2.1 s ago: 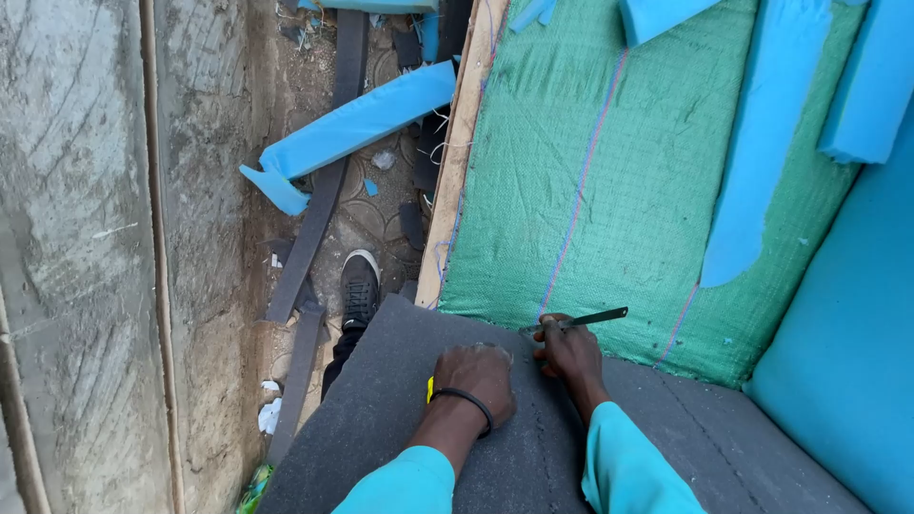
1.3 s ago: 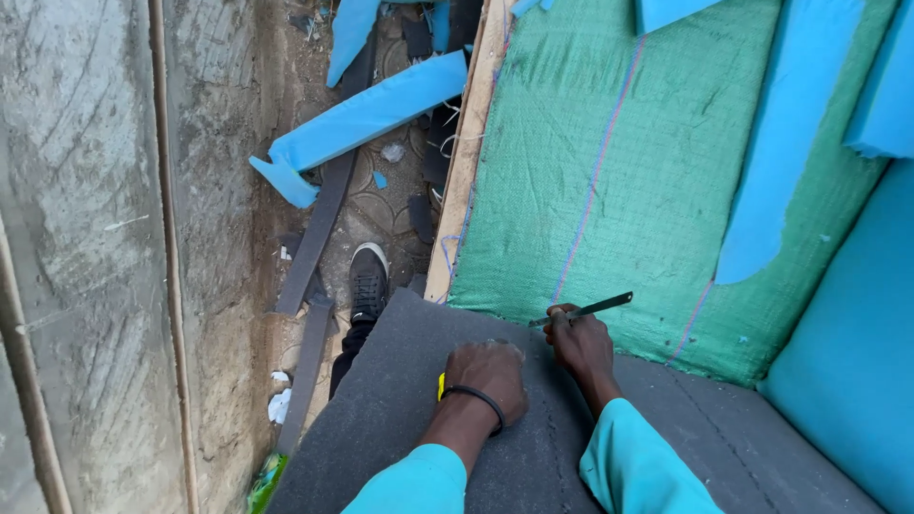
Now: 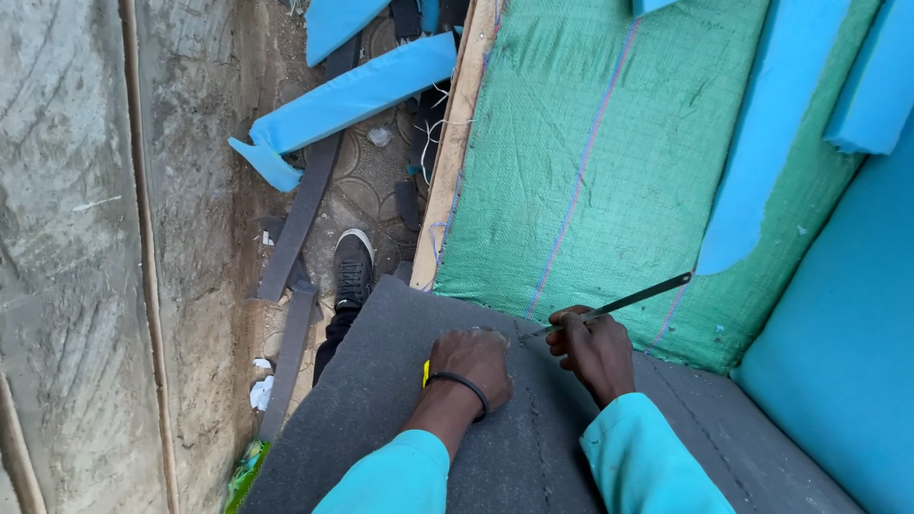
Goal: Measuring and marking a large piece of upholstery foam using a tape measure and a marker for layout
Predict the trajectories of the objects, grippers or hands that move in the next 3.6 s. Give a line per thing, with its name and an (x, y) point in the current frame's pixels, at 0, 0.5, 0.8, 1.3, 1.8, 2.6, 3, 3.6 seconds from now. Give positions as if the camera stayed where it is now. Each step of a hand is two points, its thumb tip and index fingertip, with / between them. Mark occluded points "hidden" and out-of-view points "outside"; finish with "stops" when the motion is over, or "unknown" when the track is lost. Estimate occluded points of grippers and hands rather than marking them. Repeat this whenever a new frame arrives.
hacksaw blade: (606, 308) (627, 313) (611, 330) (614, 334) (613, 342) (769, 471) (657, 493) outside
yellow tape measure: (426, 373) (428, 372) (430, 371) (431, 370) (431, 367) (422, 364) (444, 385) hidden
left hand: (497, 364)/(502, 351) (497, 364)/(501, 353) (505, 376)/(504, 354) (507, 372)/(502, 361) (504, 372)/(502, 363) (509, 374)/(505, 343) (502, 356)/(497, 327) outside
right hand: (565, 317)/(548, 327) (578, 320)/(556, 330) (569, 329)/(551, 343) (572, 329)/(554, 339) (571, 333)/(555, 343) (652, 435)/(610, 439) outside/(614, 513) outside/(672, 490)

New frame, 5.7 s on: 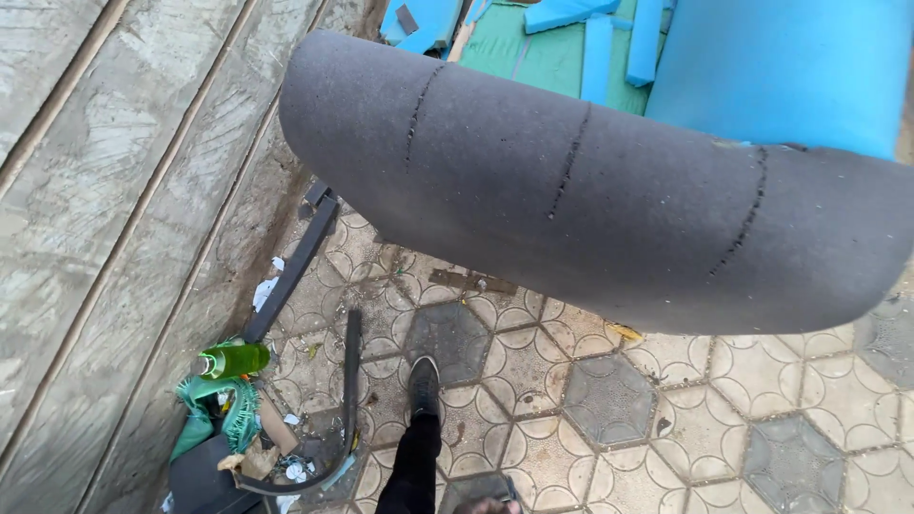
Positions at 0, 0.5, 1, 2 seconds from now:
hacksaw blade: hidden (518, 461) (480, 376) (456, 142)
yellow tape measure: hidden (483, 502) (424, 424) (443, 209)
left hand: (501, 456)/(493, 479) (510, 422)/(498, 442) (450, 313)/(457, 344) (454, 187)/(471, 205)

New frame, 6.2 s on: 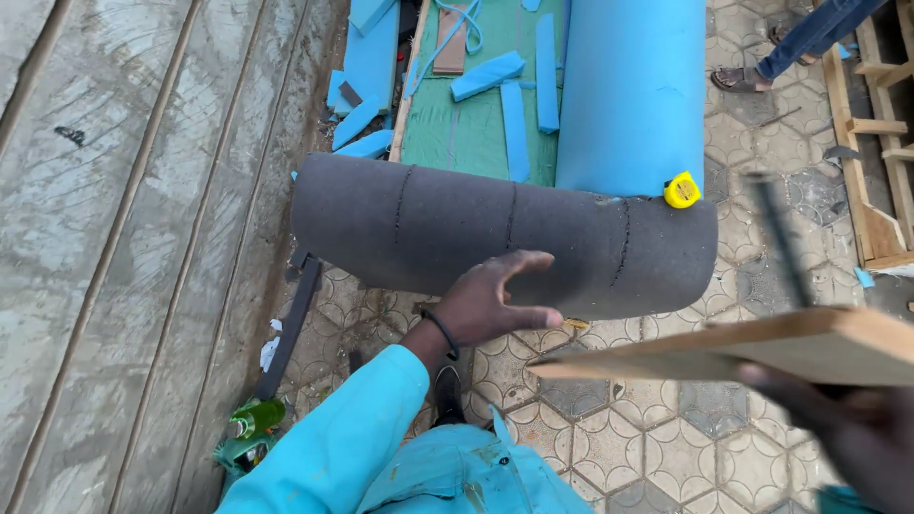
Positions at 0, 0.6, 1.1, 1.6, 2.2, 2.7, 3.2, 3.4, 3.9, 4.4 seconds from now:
hacksaw blade: hidden (559, 250) (734, 475) (716, 465) (703, 435) (685, 436) (677, 458) (681, 458) (683, 462) (675, 460)
wooden plank: hidden (481, 288) (475, 264) (487, 268) (493, 256) (495, 242) (498, 241) (513, 243) (504, 243) (502, 238)
left hand: (563, 319)/(550, 257) (507, 318)/(483, 290) (483, 291)/(475, 268) (495, 290)/(487, 269) (500, 275)/(487, 254) (502, 260)/(490, 232) (499, 260)/(490, 231) (508, 264)/(506, 229) (503, 263)/(498, 234) (501, 260)/(495, 232)

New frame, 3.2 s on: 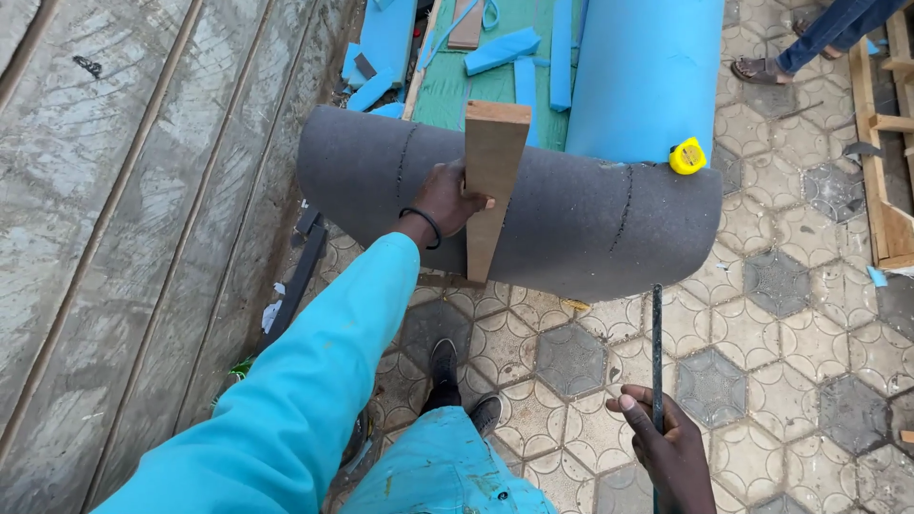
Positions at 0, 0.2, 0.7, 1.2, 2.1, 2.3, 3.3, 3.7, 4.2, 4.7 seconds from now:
hacksaw blade: (657, 397) (660, 397) (663, 401) (654, 398) (652, 394) (653, 395) (646, 389) (644, 388) (627, 378) (551, 345)
wooden plank: (493, 183) (507, 185) (498, 184) (497, 181) (499, 180) (499, 178) (501, 178) (505, 177) (503, 176) (482, 151)
left hand: (492, 202)/(486, 174) (501, 205)/(501, 171) (496, 204)/(493, 176) (494, 202)/(490, 174) (497, 201)/(492, 177) (497, 201)/(493, 175) (496, 201)/(494, 169) (497, 200)/(498, 166) (492, 209)/(489, 191) (478, 237)/(478, 229)
right hand: (626, 399)/(623, 389) (627, 401)/(625, 391) (630, 401)/(627, 394) (623, 399)/(620, 391) (623, 393)/(619, 387) (623, 393)/(619, 388) (615, 387)/(612, 381) (614, 386)/(611, 381) (598, 398)/(598, 392) (563, 362)/(538, 369)

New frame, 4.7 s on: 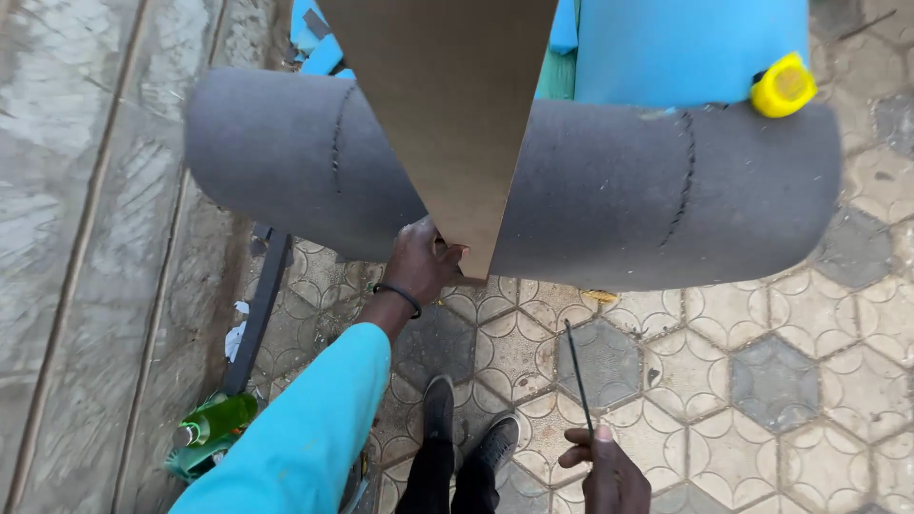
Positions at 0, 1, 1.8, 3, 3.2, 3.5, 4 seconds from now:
hacksaw blade: (584, 400) (520, 337) (488, 294) (499, 356) (493, 354) (494, 339) (491, 329)
wooden plank: (454, 114) (455, 151) (439, 157) (439, 215) (439, 222) (449, 236) (447, 231)
left hand: (463, 244)/(462, 233) (466, 253)/(463, 247) (465, 254)/(464, 245) (467, 260)/(462, 255) (466, 261)/(460, 253) stops
right hand: (606, 431)/(567, 436) (510, 371)/(515, 361) (488, 309)/(488, 307) (495, 359)/(499, 347) (492, 350)/(486, 343) (491, 321)/(492, 312) (490, 312)/(490, 303)

